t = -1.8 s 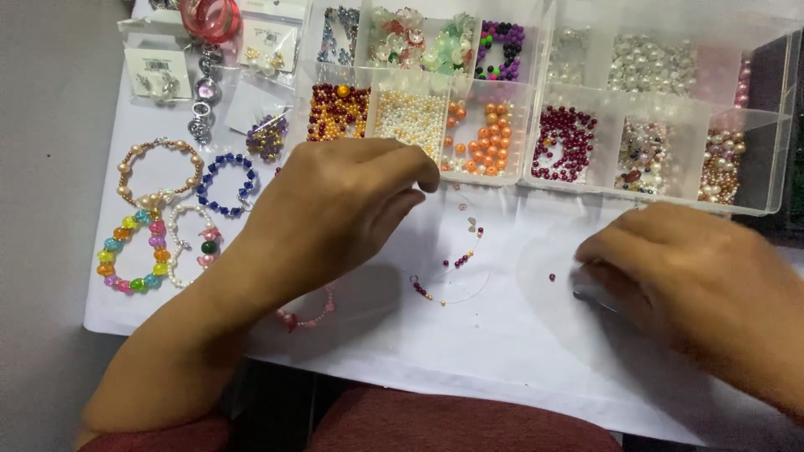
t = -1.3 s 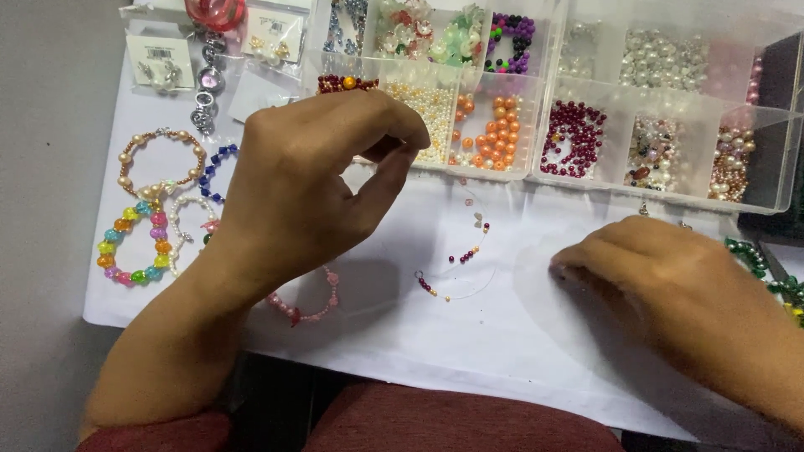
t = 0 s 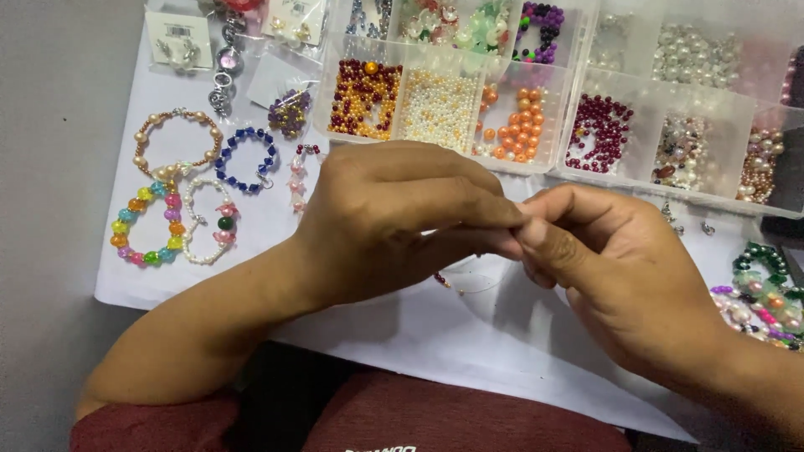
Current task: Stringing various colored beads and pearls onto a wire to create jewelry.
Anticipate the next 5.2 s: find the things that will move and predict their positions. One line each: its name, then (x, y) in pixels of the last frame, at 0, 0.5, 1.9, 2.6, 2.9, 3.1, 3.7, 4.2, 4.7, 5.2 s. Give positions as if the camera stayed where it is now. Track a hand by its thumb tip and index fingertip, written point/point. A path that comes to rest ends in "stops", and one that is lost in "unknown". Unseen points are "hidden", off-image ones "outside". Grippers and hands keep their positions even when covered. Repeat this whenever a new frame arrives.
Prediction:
thin wire strung with maroon and gold beads: (472, 282) (482, 257) (484, 255) (503, 233) (503, 233) (506, 244) (519, 224) (523, 232) stops
left hand: (522, 250)/(514, 219) (467, 146)/(460, 143) (454, 237)/(453, 216) (450, 129)/(407, 112) (472, 167)/(440, 145) (500, 202)/(473, 187) (501, 186)/(508, 167) (503, 216)/(491, 184) (515, 215)/(508, 168) (516, 219)/(512, 179)
right hand: (525, 227)/(518, 244) (503, 271)/(498, 267) (499, 247)/(500, 248) (520, 260)/(521, 252) (559, 212)/(564, 188) (519, 226)/(521, 186) (584, 201)/(596, 192) (524, 233)/(523, 231) (537, 234)/(546, 245) (532, 233)/(541, 247)

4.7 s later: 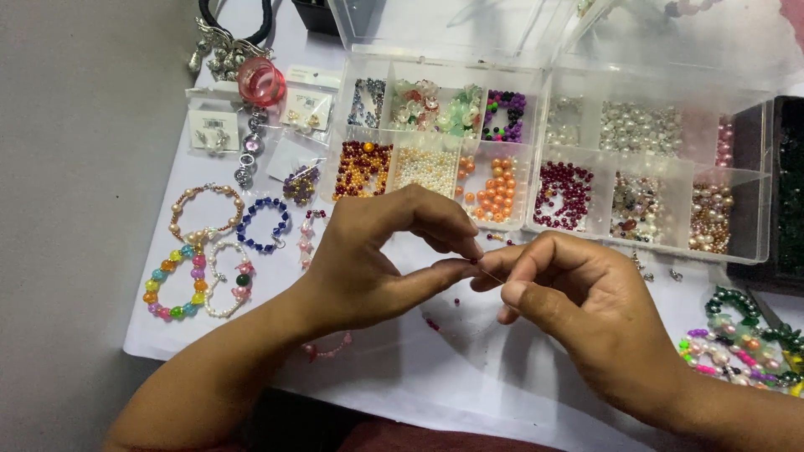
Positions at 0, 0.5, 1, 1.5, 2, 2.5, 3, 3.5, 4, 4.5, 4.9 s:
thin wire strung with maroon and gold beads: (484, 284) (486, 288) (477, 307) (467, 321) (508, 288) (515, 285) (496, 293) (490, 297) (488, 300) (482, 306) (473, 321)
small maroon bead: (456, 301) (456, 301) (456, 301) (456, 301) (456, 301) (464, 285) (476, 262) (482, 272) (486, 280) (487, 284) hidden
left hand: (480, 272)/(468, 235) (480, 275)/(472, 244) (486, 280)/(483, 258) (457, 274)/(482, 269) (466, 284)/(457, 283) (446, 294)/(430, 299) (474, 265)/(476, 257) (479, 275)/(479, 269) (486, 284)/(480, 273) (489, 293)/(483, 282) (478, 275)/(477, 277)
right hand: (505, 286)/(515, 296) (502, 285)/(513, 297) (488, 280)/(491, 289) (484, 284)/(475, 271) (536, 249)/(539, 253) (535, 249)/(539, 252) (516, 283)/(518, 284) (507, 291)/(509, 298) (498, 292)/(507, 299) (495, 291)/(492, 290) (503, 283)/(486, 275)

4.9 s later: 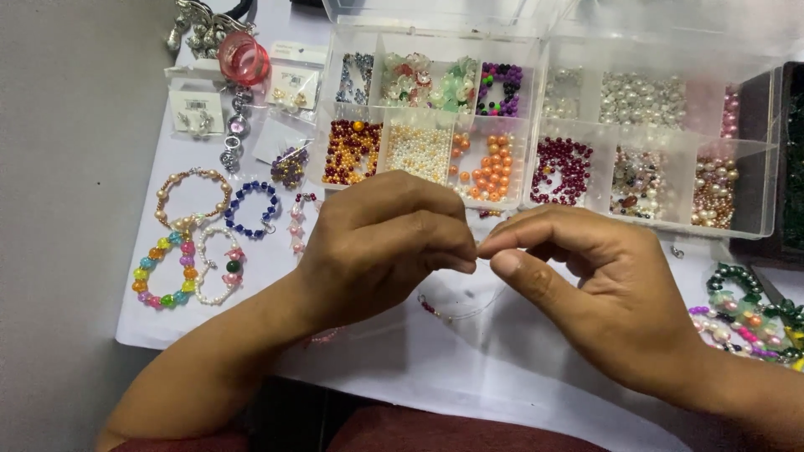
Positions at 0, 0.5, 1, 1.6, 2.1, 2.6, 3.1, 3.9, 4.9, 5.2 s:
thin wire strung with maroon and gold beads: (467, 299) (461, 298) (465, 265) (445, 269) (445, 269) (463, 266) (455, 279) (453, 281) (444, 288) (448, 272)
small gold bead: hidden hidden hidden hidden hidden (425, 196) (447, 225) (451, 232) hidden hidden
left hand: (472, 250)/(471, 253) (464, 243)/(460, 245) (383, 149)/(387, 137) (311, 149)/(311, 158) (338, 144)/(331, 141) (428, 199)/(433, 189) (445, 224)/(460, 221) (450, 230)/(463, 230) (450, 231)/(449, 235) (411, 197)/(415, 185)
right hand: (499, 259)/(482, 252) (495, 264)/(488, 264) (487, 256)/(487, 261) (469, 274)/(472, 280) (466, 280)/(467, 283) (485, 247)/(489, 250) (475, 258)/(476, 263) (470, 258)/(477, 264) (463, 255)/(459, 243) (470, 243)/(470, 245)

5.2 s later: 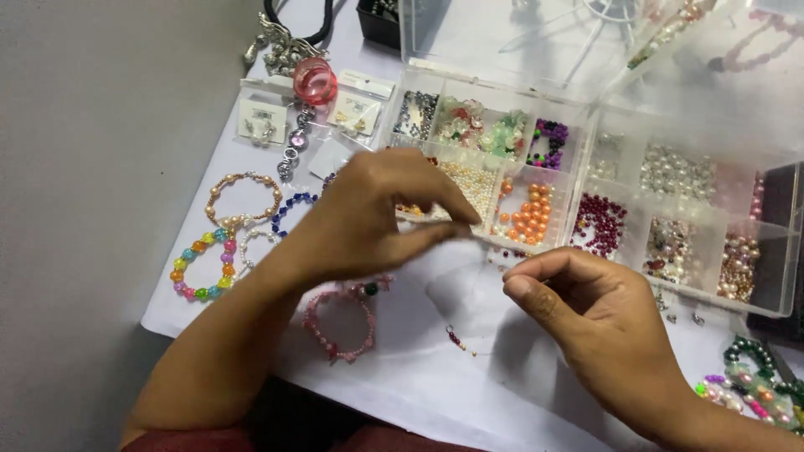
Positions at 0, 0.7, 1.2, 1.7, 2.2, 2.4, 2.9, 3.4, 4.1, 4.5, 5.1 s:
left hand: (467, 234)/(475, 224) (372, 162)/(370, 175) (370, 162)/(371, 171) (389, 171)/(385, 176) (397, 161)/(405, 168) (393, 162)/(395, 174) (422, 172)/(419, 167) (498, 284)/(502, 267) (495, 286)/(496, 266) stops
right hand: (510, 285)/(509, 287) (492, 298)/(493, 297) (488, 296)/(489, 297) (491, 289)/(491, 293) (487, 292)/(488, 298) (487, 294)/(488, 300) (502, 281)/(501, 286) (523, 292)/(523, 302) (521, 296)/(526, 308) (519, 295)/(525, 309) (516, 296)/(519, 311)

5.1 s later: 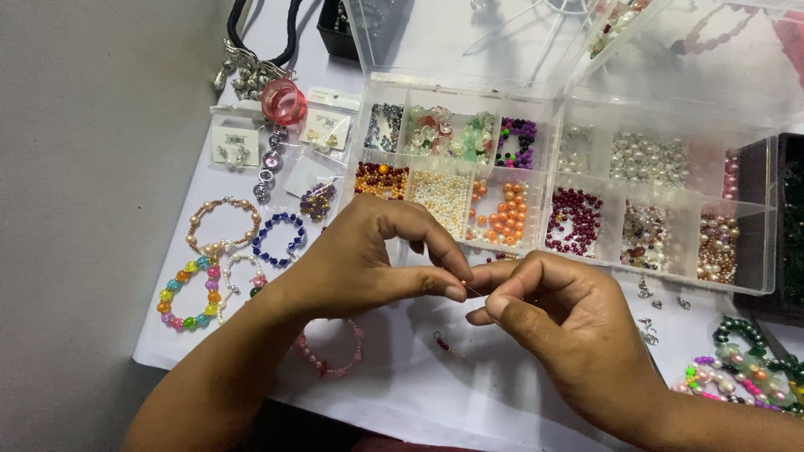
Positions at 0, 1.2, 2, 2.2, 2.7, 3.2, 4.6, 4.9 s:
thin wire strung with maroon and gold beads: (467, 324) (461, 332) (456, 308) (455, 310) (457, 310) (462, 308) (460, 325) (460, 329)
left hand: (466, 296)/(467, 279) (481, 276)/(467, 271) (378, 178)/(387, 182) (359, 175)/(358, 191) (355, 172)/(357, 177) (396, 183)/(398, 172) (464, 283)/(472, 272) (474, 275)/(469, 267)
right hand: (491, 300)/(496, 314) (480, 285)/(467, 269) (483, 290)/(484, 293) (480, 293)/(479, 294) (476, 299)/(476, 300) (481, 284)/(484, 287) (474, 288)/(476, 301) (475, 284)/(472, 276)

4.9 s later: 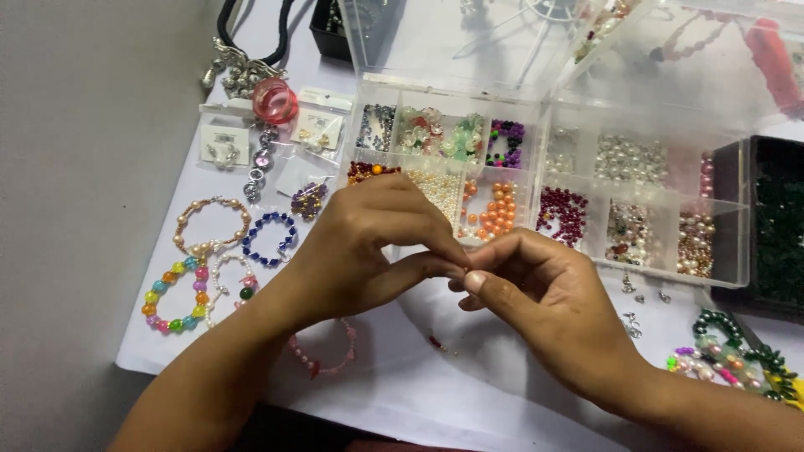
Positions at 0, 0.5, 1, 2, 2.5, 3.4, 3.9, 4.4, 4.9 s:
thin wire strung with maroon and gold beads: (455, 324) (476, 331) (488, 325) (510, 346) (497, 330) (482, 325) (470, 321) stops
left hand: (468, 269)/(463, 262) (468, 269)/(471, 275) (411, 231)/(413, 236) (223, 103)/(233, 99) (305, 146)/(300, 141) (447, 236)/(438, 234) (376, 179)/(388, 181) (384, 179)/(389, 181) (348, 187)/(356, 192)
right hand: (468, 280)/(465, 272) (474, 290)/(472, 286) (510, 289)/(509, 288) (539, 310)/(553, 322) (531, 276)/(532, 269) (491, 286)/(491, 287) (490, 287)/(491, 293) stops

